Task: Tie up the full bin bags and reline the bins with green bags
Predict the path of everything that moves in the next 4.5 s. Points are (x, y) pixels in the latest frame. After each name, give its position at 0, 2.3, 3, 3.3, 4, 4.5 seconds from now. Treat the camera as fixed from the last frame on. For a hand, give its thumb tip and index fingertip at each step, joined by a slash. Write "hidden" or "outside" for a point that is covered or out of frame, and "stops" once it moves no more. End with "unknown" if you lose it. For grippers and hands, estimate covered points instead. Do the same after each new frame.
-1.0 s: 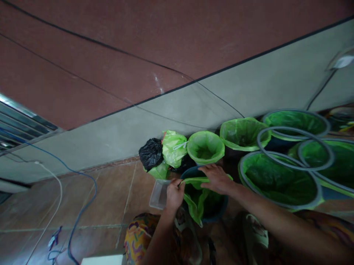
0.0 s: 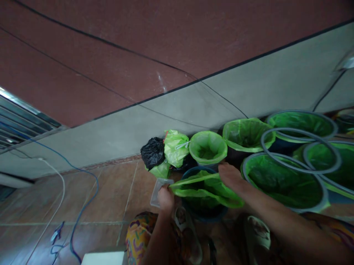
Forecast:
empty green bin liner: (204, 191) (211, 201) (213, 203) (211, 199) (208, 200) (208, 198)
left hand: (169, 188)/(172, 185) (181, 194)/(184, 193) (191, 189)/(193, 188) (185, 191)/(187, 192) (179, 185)/(182, 184) (186, 177)/(185, 173)

